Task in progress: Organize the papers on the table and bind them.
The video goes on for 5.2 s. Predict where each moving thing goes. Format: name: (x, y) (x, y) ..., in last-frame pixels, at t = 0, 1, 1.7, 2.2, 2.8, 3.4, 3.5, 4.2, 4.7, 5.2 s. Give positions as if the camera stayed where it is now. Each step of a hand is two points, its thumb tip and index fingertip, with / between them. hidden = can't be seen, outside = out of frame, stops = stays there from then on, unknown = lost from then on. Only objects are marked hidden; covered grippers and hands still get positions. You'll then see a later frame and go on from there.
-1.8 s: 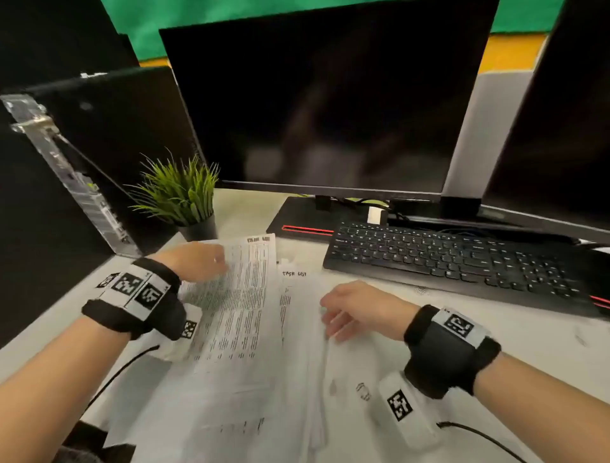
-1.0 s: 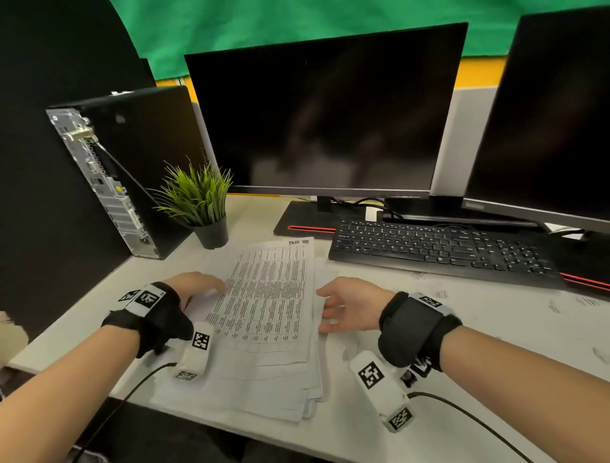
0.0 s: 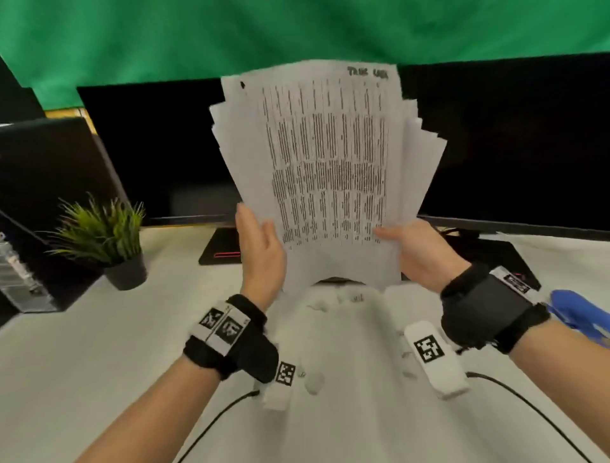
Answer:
stack of printed papers: (327, 177) (343, 240) (357, 247) (354, 256) (356, 264) (370, 228) (363, 207) (356, 238) (358, 244) (362, 246)
left hand: (267, 219)/(243, 194) (292, 249)/(292, 230) (292, 233)/(292, 219) (271, 194)/(273, 204) (278, 201)/(290, 209) (353, 196)/(357, 194) (336, 175)/(338, 172) (316, 251)/(309, 223) (312, 241)/(296, 214) (297, 171)/(293, 174)
right hand: (374, 229)/(367, 212) (401, 194)/(451, 126) (416, 241)/(409, 229) (405, 217)/(428, 160) (375, 230)/(363, 197) (441, 261)/(495, 225) (430, 254)/(465, 229) (393, 238)/(387, 218) (401, 199)/(405, 146) (404, 215)/(410, 188)

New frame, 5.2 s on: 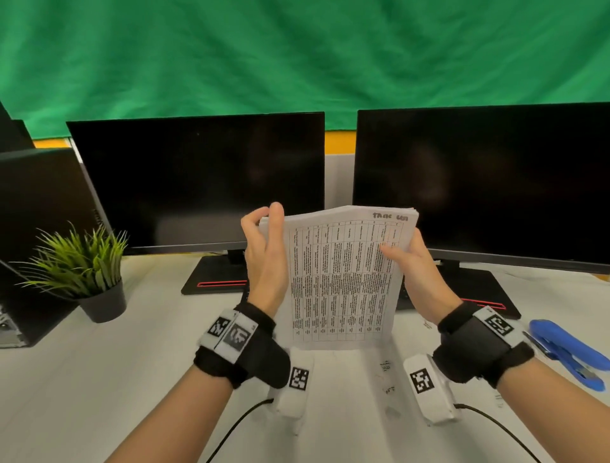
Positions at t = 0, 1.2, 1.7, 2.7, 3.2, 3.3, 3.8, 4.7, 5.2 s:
stack of printed papers: (341, 279) (341, 279) (358, 308) (361, 351) (357, 353) (360, 362) stops
blue stapler: (568, 351) (568, 351) (568, 351) (531, 329) (355, 246) (336, 249) (322, 250) (299, 237) (298, 234)
left hand: (277, 207)/(273, 209) (288, 256)/(288, 249) (293, 259)/(295, 256) (298, 307)/(303, 307) (301, 307)/(304, 301) (299, 307)/(304, 301) (301, 296)/(311, 286) (302, 293)/(307, 293) (316, 272)/(308, 270)
right hand: (382, 248)/(387, 222) (373, 287)/(365, 270) (395, 279)/(392, 266) (529, 333)/(542, 338) (345, 245)/(348, 247) (327, 249)/(330, 249) (311, 238)/(324, 244) (286, 227)/(291, 246) (284, 224)/(291, 243)

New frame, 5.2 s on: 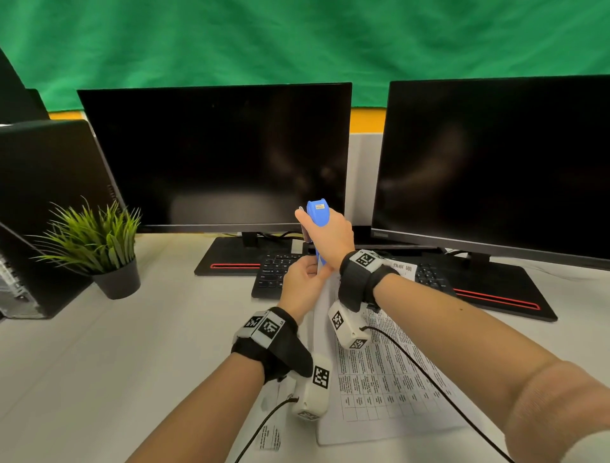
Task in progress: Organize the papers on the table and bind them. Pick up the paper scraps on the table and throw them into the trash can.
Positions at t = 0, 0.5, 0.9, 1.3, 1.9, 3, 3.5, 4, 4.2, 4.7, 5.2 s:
stack of printed papers: (381, 358) (376, 355) (360, 312) (200, 327) (119, 365) stops
blue stapler: (318, 220) (330, 216) (434, 295) (279, 320) (193, 352) (224, 339) stops
black keyboard: (281, 274) (281, 274) (281, 274) (281, 274) (281, 274) (281, 274) (281, 274) (281, 274) (281, 274) (357, 279) (355, 270)
left hand: (334, 260)/(325, 258) (332, 298)/(326, 288) (316, 282)/(318, 267) (171, 281)/(179, 281) (76, 327)/(86, 311) (290, 298)/(301, 295) (347, 326)/(335, 312) (347, 331)/(332, 320) (344, 348)/(332, 333) (290, 292)/(286, 277) (264, 279)/(250, 279)
right hand: (302, 208)/(308, 228) (314, 189)/(315, 213) (409, 257)/(404, 278) (267, 291)/(271, 303) (200, 337)/(198, 341) (312, 358)/(318, 338) (372, 321)/(359, 316) (377, 330)/(361, 325) (352, 320)/(340, 314) (394, 312)/(378, 313) (414, 314)/(401, 313)

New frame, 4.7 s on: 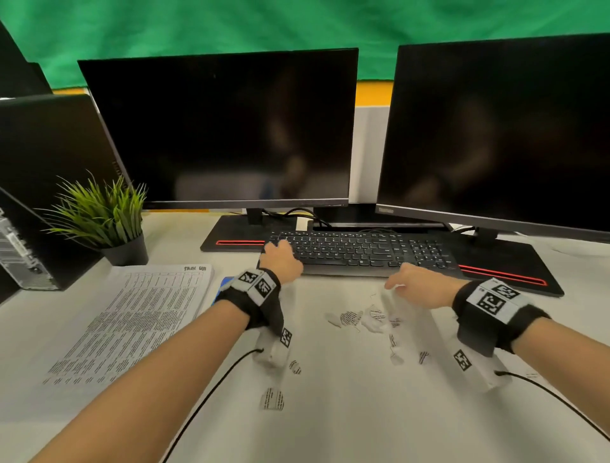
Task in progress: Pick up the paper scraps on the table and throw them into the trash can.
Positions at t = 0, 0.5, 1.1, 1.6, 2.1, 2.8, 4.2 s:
bunch of printed paper scraps: (351, 319) (351, 319) (351, 319) (351, 319) (351, 319) (365, 322) (434, 327)
bunch of printed paper scraps: (377, 320) (377, 320) (377, 320) (377, 320) (377, 320) (397, 329) (500, 361)
left hand: (294, 266)/(290, 252) (268, 254)/(254, 254) (265, 242)/(265, 240) (269, 262)/(266, 255) (305, 334)/(310, 319) (347, 347)/(348, 343) (449, 339)/(444, 312)
right hand: (397, 286)/(382, 287) (417, 287)/(404, 287) (366, 323)/(367, 312) (459, 312)/(455, 291) (459, 296)/(471, 295) (433, 340)/(424, 328) (508, 409)/(508, 366)

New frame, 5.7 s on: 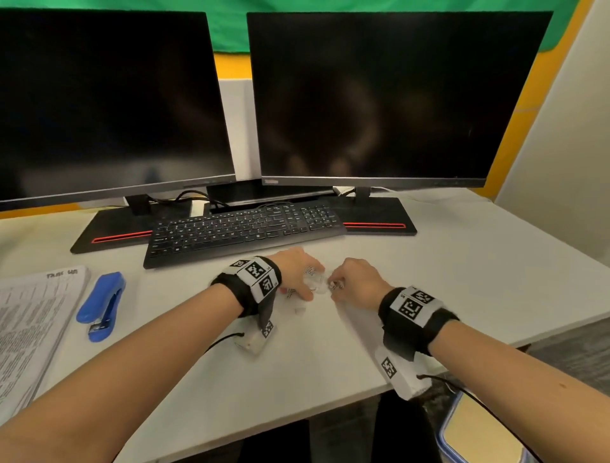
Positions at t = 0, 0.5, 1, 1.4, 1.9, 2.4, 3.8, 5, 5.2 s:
bunch of printed paper scraps: (313, 280) (320, 275) (362, 232) (572, 253) (583, 402) (492, 414) hidden hidden hidden
bunch of printed paper scraps: (335, 284) (355, 269) (420, 237) outside outside hidden hidden hidden hidden
yellow trash can swing lid: (479, 434) (479, 434) (479, 434) (479, 434) (479, 434) (479, 434) (494, 430) (489, 422) (489, 422)
left hand: (310, 299)/(322, 267) (312, 274)/(311, 269) (362, 235)/(355, 236) (572, 264)/(561, 257) (572, 405)/(564, 397) (484, 417)/(475, 419) (474, 427)/(479, 429) (328, 283)/(317, 277) (290, 315)/(267, 310)
right hand: (332, 291)/(329, 283) (350, 276)/(353, 279) (404, 240)/(401, 236) (602, 257)/(602, 252) (599, 388)/(603, 383) (500, 430)/(507, 430) (496, 451)/(491, 450) (375, 284)/(360, 263) (341, 288)/(342, 273)

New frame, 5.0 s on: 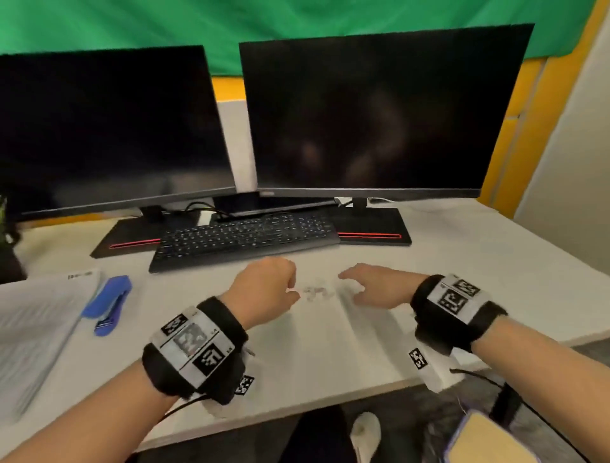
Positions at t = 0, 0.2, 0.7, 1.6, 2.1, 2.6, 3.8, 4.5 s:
small white paper scraps: (280, 292) (280, 292) (288, 290) (285, 290) (323, 251) hidden hidden hidden
small white paper scraps: (317, 292) (317, 292) (306, 293) (309, 286) (361, 253) outside outside hidden
yellow trash can swing lid: (488, 444) (488, 444) (488, 444) (488, 444) (488, 444) (488, 444) (499, 456) (540, 458)
left hand: (301, 289)/(294, 283) (269, 319)/(249, 313) (291, 302)/(283, 275) (282, 288)/(288, 288) (321, 255)/(322, 254) (583, 428)/(586, 429) (479, 447)/(482, 452) (553, 433)/(548, 437)
right hand: (352, 292)/(343, 271) (321, 295)/(328, 281) (306, 313)/(307, 284) (314, 279)/(309, 280) (359, 256)/(357, 248) outside outside (577, 433)/(570, 424)

